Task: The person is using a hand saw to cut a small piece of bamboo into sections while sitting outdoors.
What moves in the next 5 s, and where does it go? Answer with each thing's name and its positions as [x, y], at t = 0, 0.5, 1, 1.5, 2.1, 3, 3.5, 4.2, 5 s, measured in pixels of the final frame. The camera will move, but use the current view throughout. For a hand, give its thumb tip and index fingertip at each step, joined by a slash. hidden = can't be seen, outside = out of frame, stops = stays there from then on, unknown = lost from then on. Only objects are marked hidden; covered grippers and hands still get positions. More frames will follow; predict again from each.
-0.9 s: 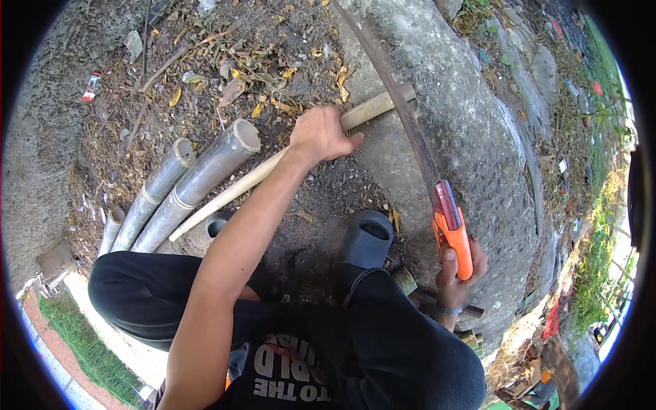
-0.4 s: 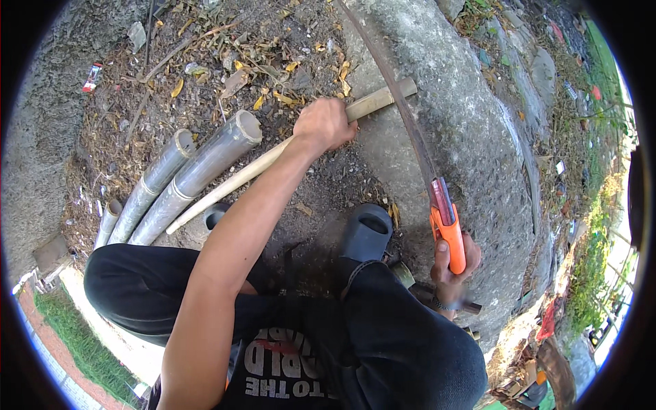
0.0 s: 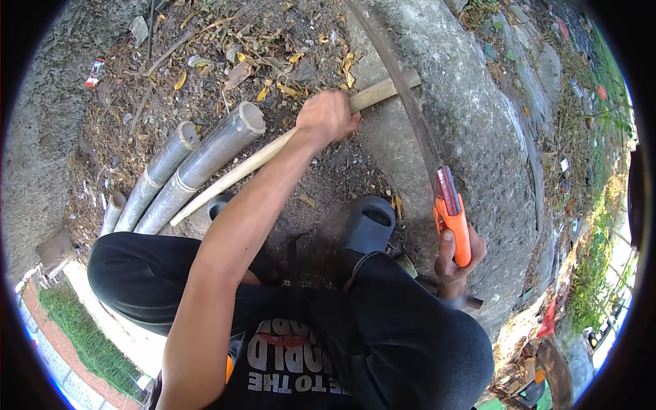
hand saw with orange handle: [429, 157] [431, 166] [438, 196] [407, 116] [421, 150] [423, 166] [433, 205] [400, 133] [411, 171]
thin pale bamboo stick: [291, 137] [291, 135] [295, 136] [285, 136] [290, 135] [292, 136] [287, 133] [284, 136] [269, 134]
left hand: [355, 112]/[341, 106] [352, 108]/[342, 102] [357, 110]/[344, 106] [347, 111]/[334, 110] [348, 113]/[338, 106] [349, 114]/[339, 107] [346, 109]/[335, 106] [340, 112]/[333, 109] [324, 100]/[315, 97]
right hand: [439, 228]/[447, 234] [435, 241]/[444, 242] [444, 263]/[450, 266] [425, 190]/[431, 198] [438, 223]/[441, 221] [428, 236]/[439, 238] [431, 272]/[439, 262] [410, 202]/[420, 209] [417, 249]/[430, 231]

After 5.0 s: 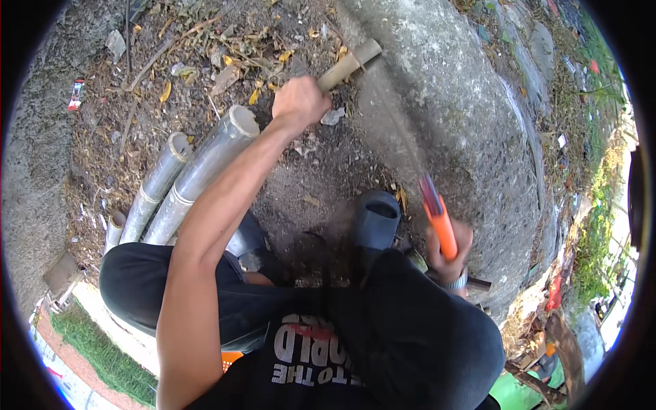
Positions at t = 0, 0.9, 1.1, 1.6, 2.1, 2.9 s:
hand saw with orange handle: [418, 166] [522, 156] [529, 153] [425, 167] [428, 168] [427, 175]
thin pale bamboo stick: [269, 135] [270, 135] [277, 141] [283, 148] [286, 144] [286, 143]
left hand: [324, 97]/[314, 93] [330, 95]/[310, 92] [341, 103]/[320, 95] [356, 119]/[338, 112] [353, 118]/[338, 112] [350, 120]/[337, 114]
right hand: [427, 243]/[440, 226] [538, 285]/[517, 281] [516, 282]/[509, 267] [433, 243]/[441, 243] [441, 239]/[447, 234] [438, 246]/[447, 240]

